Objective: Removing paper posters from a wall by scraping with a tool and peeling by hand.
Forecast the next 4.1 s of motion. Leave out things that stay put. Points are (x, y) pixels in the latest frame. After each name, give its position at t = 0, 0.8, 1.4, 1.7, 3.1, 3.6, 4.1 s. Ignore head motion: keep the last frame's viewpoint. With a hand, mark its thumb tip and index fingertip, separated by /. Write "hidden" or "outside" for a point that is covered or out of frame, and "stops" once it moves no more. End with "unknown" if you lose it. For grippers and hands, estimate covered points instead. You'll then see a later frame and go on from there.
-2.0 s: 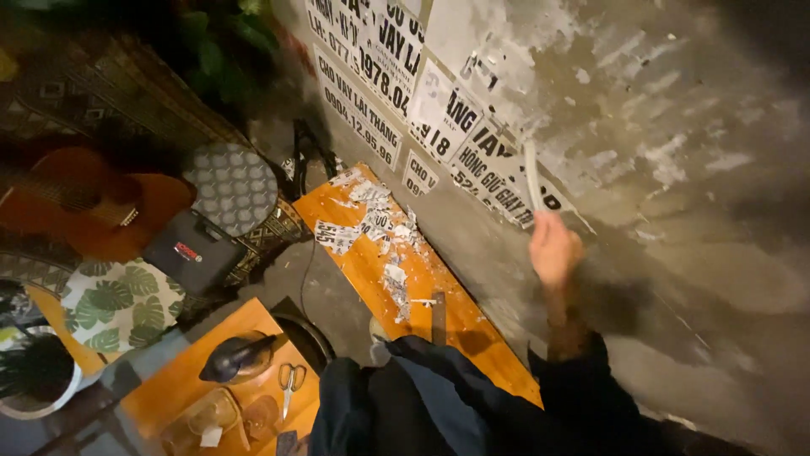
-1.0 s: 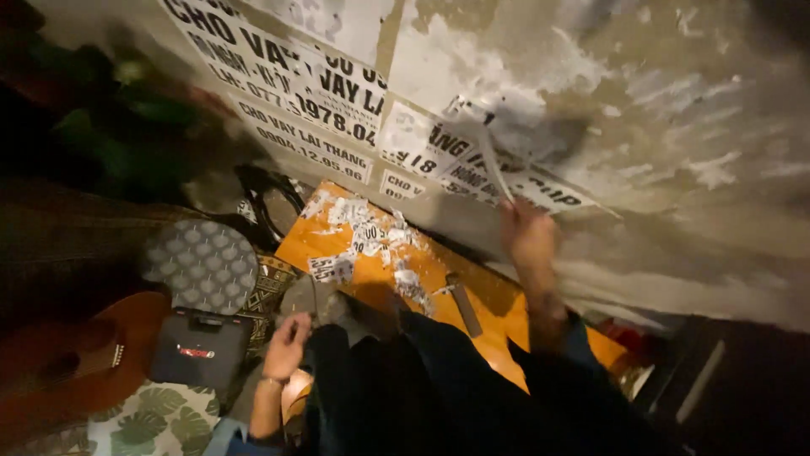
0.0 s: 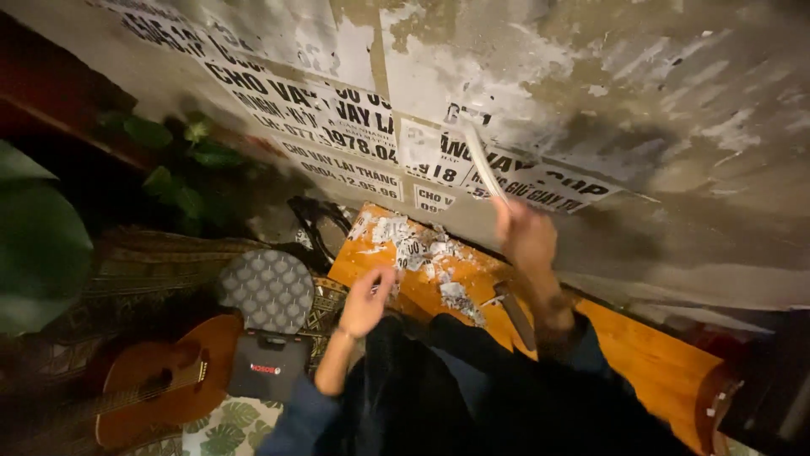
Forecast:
thin metal scraper blade: (482, 165) (538, 247) (534, 253) (531, 257) (545, 277) (542, 279) (534, 278)
left hand: (393, 272)/(399, 274) (475, 136)/(477, 128) (463, 106)/(466, 116) (463, 126)/(464, 135) (521, 156)/(511, 160) (483, 159)/(484, 164) (475, 141)/(474, 162)
right hand: (490, 201)/(504, 220) (538, 282)/(531, 303) (536, 292)/(525, 314) (533, 295)/(523, 318) (546, 314)/(534, 333) (544, 316)/(532, 334) (537, 315)/(527, 334)

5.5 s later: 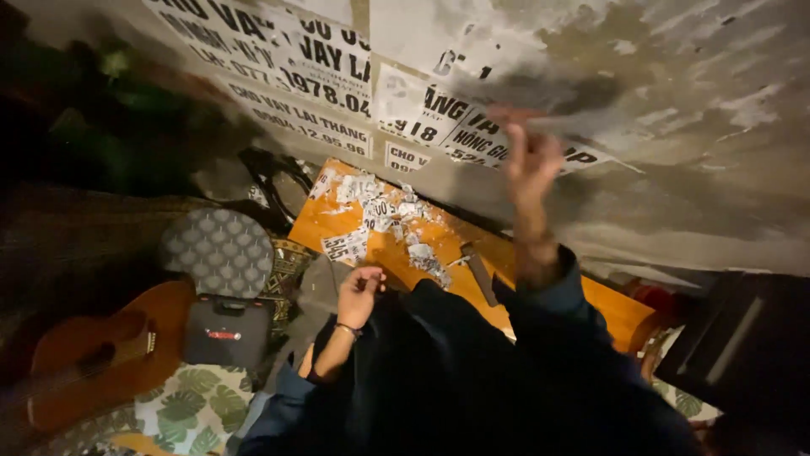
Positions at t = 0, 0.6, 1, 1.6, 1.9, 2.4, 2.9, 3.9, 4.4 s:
thin metal scraper blade: hidden hidden (488, 150) (533, 188) (497, 224) (482, 231) (392, 252) (305, 208) (339, 187)
pile of torn poster scraps: (383, 212) (383, 212) (383, 212) (383, 212) (383, 212) (383, 212) (383, 212) (383, 212) (366, 197)
left hand: (375, 278)/(380, 274) (353, 281)/(363, 283) (354, 284)/(361, 291) (409, 314)/(412, 311) (422, 332)/(422, 327) (399, 334)/(399, 329) (265, 293)/(263, 295) (258, 224)/(253, 216) (238, 221)/(229, 223)
right hand: (529, 138)/(513, 151) (477, 151)/(479, 159) (501, 173)/(478, 148) (469, 199)/(496, 187) (463, 232)/(468, 237) (454, 240)/(469, 256) (375, 280)/(381, 276) (312, 227)/(311, 227) (335, 201)/(339, 201)

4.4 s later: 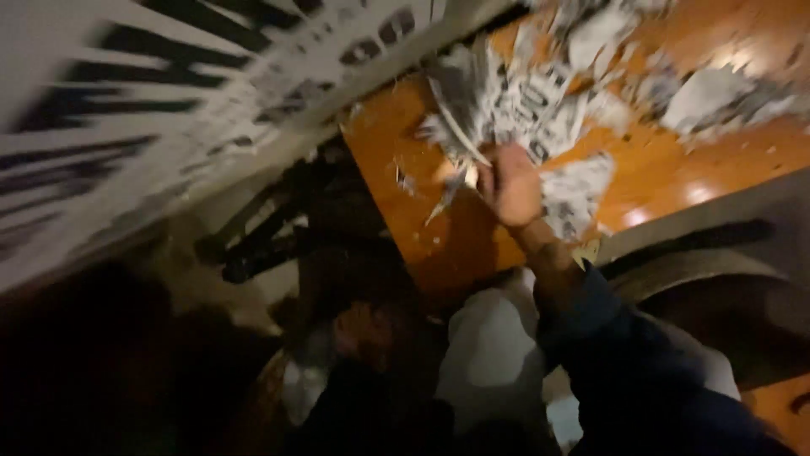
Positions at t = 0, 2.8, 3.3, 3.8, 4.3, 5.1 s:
thin metal scraper blade: (461, 134) (588, 183) (726, 192) (708, 265) outside outside
pile of torn poster scraps: (519, 95) (748, 139) (783, 133) outside stops
large poster scrap printed 545: (576, 193) (576, 193) outside (792, 284) stops
right hand: (480, 166)/(488, 159) (605, 225)/(618, 221) (745, 227)/(761, 217) (754, 288)/(747, 294) outside outside

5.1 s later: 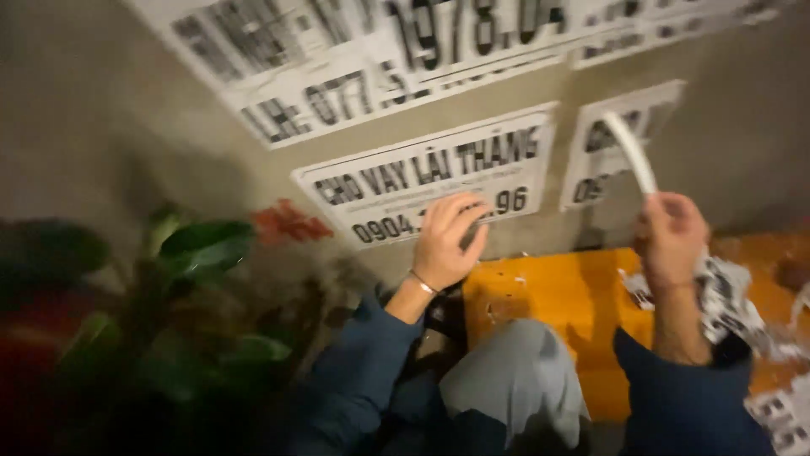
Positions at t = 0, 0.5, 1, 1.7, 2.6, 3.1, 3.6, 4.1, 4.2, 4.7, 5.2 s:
thin metal scraper blade: (633, 155) (649, 162) (629, 169) (634, 167) (647, 168) (658, 171) (675, 173) (691, 176) (698, 174) outside (802, 202)
white torn poster piece: hidden hidden hidden hidden (415, 62) (409, 56) (433, 72) (525, 72) (659, 86) (658, 410) (658, 410)
left hand: (484, 224)/(491, 208) (305, 197)/(296, 185) (333, 176)/(336, 162) (407, 110)/(406, 96) (437, 77)/(434, 84) (442, 54)/(402, 64) (470, 62)/(435, 67) (582, 78)/(576, 81) (699, 136)/(697, 125) (461, 85)/(464, 101) outside
right hand: (651, 199)/(654, 204) (661, 205)/(662, 213) (643, 210)/(645, 215) (648, 206)/(648, 214) (661, 207)/(660, 218) (674, 210)/(670, 220) (691, 214)/(687, 227) (705, 217)/(699, 230) (710, 217)/(706, 228) outside (797, 238)/(795, 247)

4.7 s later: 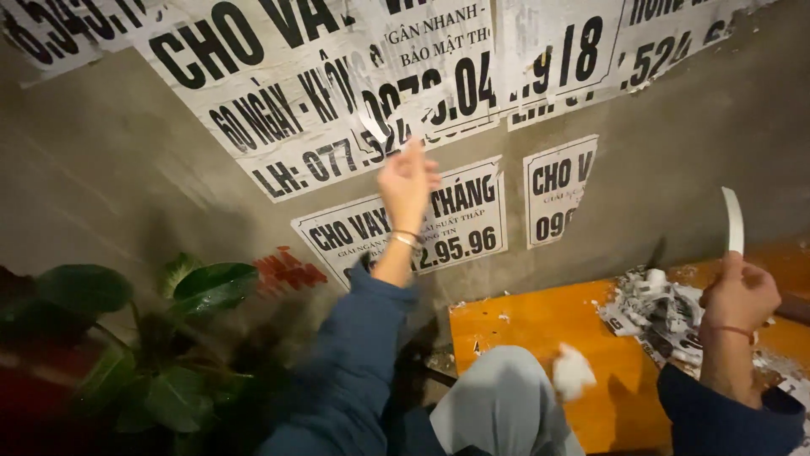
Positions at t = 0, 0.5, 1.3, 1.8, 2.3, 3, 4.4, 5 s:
thin metal scraper blade: (735, 222) (701, 217) (708, 217) (703, 218) (714, 220) (718, 221) (708, 225) (709, 226)
torn poster piece with small lettering: (437, 41) (437, 41) (437, 41) (444, 33) (451, 25) (582, 187) (523, 310) (523, 310)
small torn paper strip: hidden hidden (395, 81) (550, 122) (543, 222) (536, 337) stops
left hand: (417, 140)/(423, 152) (421, 66)/(433, 76) (415, 72)/(406, 113) (550, 127)/(554, 132) (454, 52)/(425, 91) (574, 211)/(555, 212) (408, 13)/(420, 58) (438, 25)/(407, 81)
right hand: (735, 253)/(726, 265) (704, 246)/(707, 255) (709, 249)/(712, 258) (706, 250)/(707, 256) (716, 250)/(718, 259) (721, 252)/(721, 261) (711, 255)/(710, 265) (715, 256)/(713, 265)

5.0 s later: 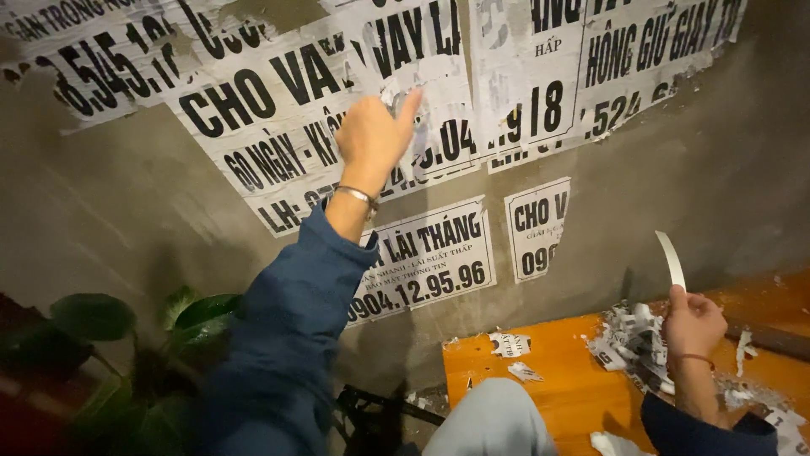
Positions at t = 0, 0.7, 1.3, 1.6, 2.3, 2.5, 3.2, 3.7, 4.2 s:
left hand: (420, 92)/(395, 135) (432, 92)/(412, 139) (523, 171)/(500, 182) (452, 78)/(421, 130) (534, 214)/(500, 204) (483, 72)/(449, 114) (499, 81)/(471, 115) (451, 64)/(446, 70) (519, 197)/(493, 192)

